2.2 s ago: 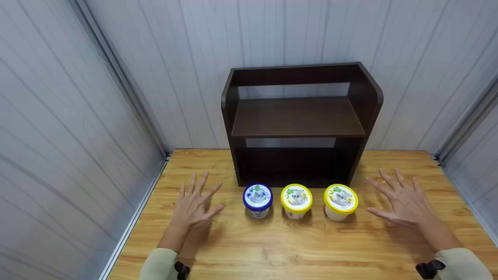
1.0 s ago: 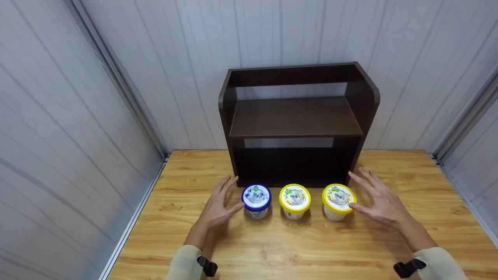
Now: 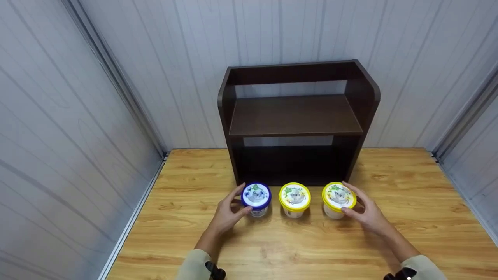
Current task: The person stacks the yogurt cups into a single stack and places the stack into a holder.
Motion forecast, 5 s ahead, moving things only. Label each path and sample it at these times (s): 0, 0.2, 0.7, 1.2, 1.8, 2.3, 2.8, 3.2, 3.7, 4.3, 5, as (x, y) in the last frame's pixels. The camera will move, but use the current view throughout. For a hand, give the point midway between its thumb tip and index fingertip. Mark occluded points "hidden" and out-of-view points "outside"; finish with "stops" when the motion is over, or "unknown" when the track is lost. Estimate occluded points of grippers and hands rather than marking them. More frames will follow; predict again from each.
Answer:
yogurt cup with yellow lid: (338, 201) (338, 201) (338, 201) (338, 201) (340, 195) (341, 186) (336, 177) (327, 171) (312, 166) (291, 167) (270, 168)
right hand: (339, 194) (340, 194) (338, 197) (338, 198) (339, 193) (340, 184) (336, 174) (327, 168) (312, 164) (291, 163) (269, 164)

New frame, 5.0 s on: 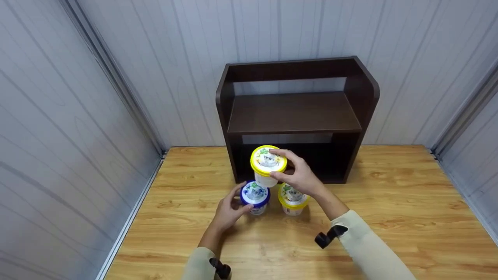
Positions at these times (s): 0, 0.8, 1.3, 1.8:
yogurt cup with yellow lid: (268, 166) (257, 175) (255, 183) (253, 183)
right hand: (267, 161) (255, 170) (253, 177) (251, 179)

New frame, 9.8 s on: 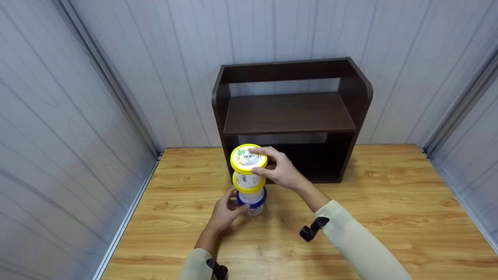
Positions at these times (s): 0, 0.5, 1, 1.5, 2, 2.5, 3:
right hand: (247, 160) (246, 161) (248, 157) (262, 157) (273, 163) (270, 178) (265, 187)

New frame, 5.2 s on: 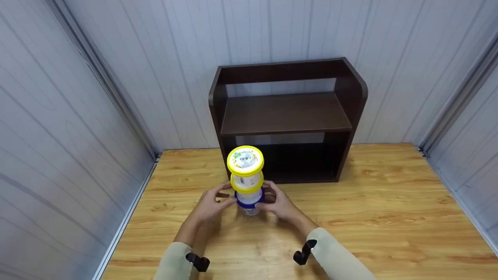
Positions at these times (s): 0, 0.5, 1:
left hand: (232, 188) (221, 169) (212, 144)

